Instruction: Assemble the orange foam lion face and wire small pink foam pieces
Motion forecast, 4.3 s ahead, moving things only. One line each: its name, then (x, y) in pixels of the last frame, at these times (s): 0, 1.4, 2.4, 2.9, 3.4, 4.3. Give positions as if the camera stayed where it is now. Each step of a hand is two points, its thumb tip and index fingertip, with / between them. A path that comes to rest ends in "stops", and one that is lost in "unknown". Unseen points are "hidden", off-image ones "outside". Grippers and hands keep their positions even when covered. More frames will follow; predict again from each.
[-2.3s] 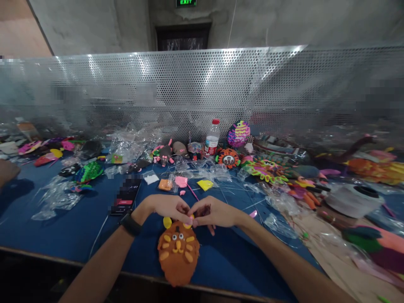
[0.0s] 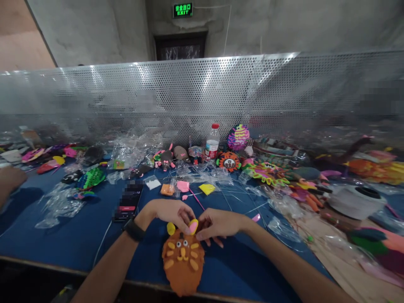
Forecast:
orange foam lion face: (183, 260) (193, 252) (193, 252) (194, 255) (194, 258) (194, 235)
small pink foam piece: (185, 197) hidden (198, 194) (198, 184) (204, 192) (200, 192)
left hand: (190, 241)/(194, 227) (185, 194)/(183, 194) (187, 217)/(180, 221) (193, 230)/(191, 231) (190, 239)/(194, 231) (190, 213)/(195, 200)
right hand: (196, 240)/(198, 244) (200, 206)/(208, 214) (197, 195)/(205, 208) (202, 188)/(194, 187) (198, 191)/(199, 196) (199, 193)/(195, 193)

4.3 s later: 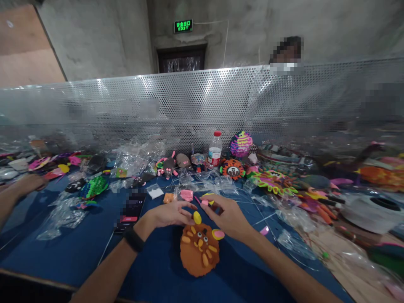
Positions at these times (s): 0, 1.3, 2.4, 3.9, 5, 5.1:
orange foam lion face: (199, 249) (191, 245) (189, 247) stops
left hand: (194, 225)/(199, 211) (197, 225)/(202, 219) (201, 229)/(201, 223) stops
right hand: (204, 204)/(199, 203) (203, 207)/(199, 204) (204, 203)/(211, 219) (202, 209)/(205, 211) (204, 202)/(211, 218) (202, 209)/(206, 212)

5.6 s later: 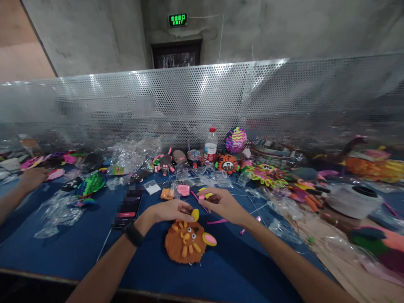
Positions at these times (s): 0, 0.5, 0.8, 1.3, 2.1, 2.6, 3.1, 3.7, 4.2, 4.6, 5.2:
small pink foam piece: (201, 198) (206, 195) (202, 200) (200, 202) (200, 202) (199, 203) (201, 201) (201, 199) (199, 202) (198, 203) (195, 214)
right hand: (199, 200)/(198, 199) (205, 189)/(199, 198) (198, 203)/(196, 201) (198, 201)/(202, 205) (198, 199)/(202, 210) (197, 206)/(197, 208) (198, 204)/(195, 199) (197, 202)/(196, 203) (196, 205)/(193, 201) (196, 208)/(196, 206) (193, 216)/(193, 216)

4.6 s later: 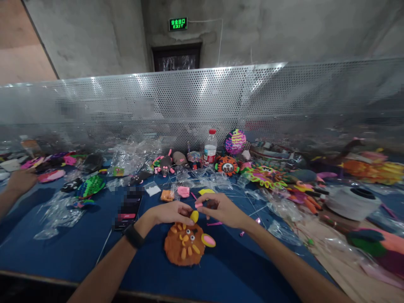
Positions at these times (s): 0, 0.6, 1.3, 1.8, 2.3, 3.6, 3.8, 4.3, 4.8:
small pink foam piece: (198, 205) (195, 215) (193, 219) (193, 220) (194, 218) (194, 220) stops
left hand: (196, 227)/(199, 222) (194, 228)/(199, 217) (194, 229)/(200, 221) (195, 230)/(199, 222) (198, 226)/(201, 221) (198, 230)/(197, 224) (198, 230)/(198, 224) (200, 224)/(201, 224) (201, 216)/(195, 225)
right hand: (196, 209)/(196, 207) (194, 217)/(193, 217) (192, 220)/(190, 220) (193, 221)/(191, 221) (195, 220)/(192, 220) (194, 218)/(191, 220) (193, 217)/(193, 217) (193, 211)/(191, 212) (194, 210)/(189, 213)

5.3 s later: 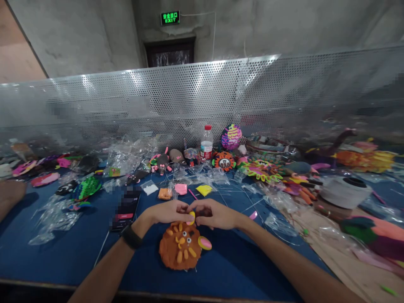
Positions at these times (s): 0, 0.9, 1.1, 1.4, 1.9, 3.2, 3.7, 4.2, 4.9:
orange foam lion face: (181, 246) (179, 249) (178, 250) (178, 251) (178, 250) (176, 236) (186, 228) (186, 233) (193, 241)
small pink foam piece: (191, 220) (191, 220) (191, 221) (190, 224) (190, 225) (180, 208) (177, 205) (176, 206) (176, 220)
left hand: (198, 221)/(194, 222) (196, 229)/(196, 231) (196, 227)/(192, 231) (195, 225)/(192, 229) (195, 226)/(193, 228) (183, 220)/(181, 212) (182, 200)/(177, 208) (180, 213)/(179, 208) (182, 220)/(183, 219)
right hand: (193, 223)/(186, 215) (194, 226)/(186, 220) (194, 227)/(186, 220) (193, 228)/(188, 224) (193, 227)/(187, 222) (189, 227)/(195, 231) (190, 206)/(191, 202) (188, 209)/(189, 207) (189, 213)/(189, 209)

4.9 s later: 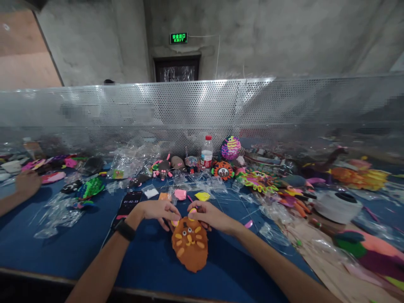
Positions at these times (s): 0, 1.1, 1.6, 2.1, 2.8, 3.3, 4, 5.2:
orange foam lion face: (190, 243) (184, 235) (182, 233) (182, 233) (183, 233) (182, 233) (182, 235) (184, 225)
small pink foam piece: (175, 222) (175, 214) (175, 214) (174, 213) (174, 214) (174, 213) (176, 211) (176, 202)
left hand: (180, 222)/(182, 222) (181, 209)/(178, 216) (178, 209)/(176, 209) (178, 216)/(175, 211) (178, 210)/(175, 213) (177, 205)/(173, 215) (176, 219)/(178, 210) (183, 209)/(181, 200)
right hand: (187, 216)/(188, 213) (190, 207)/(190, 216) (192, 207)/(189, 208) (189, 214)/(186, 214) (189, 212)/(187, 211) (189, 213)/(188, 212) (189, 218)/(189, 207) (188, 211)/(191, 200)

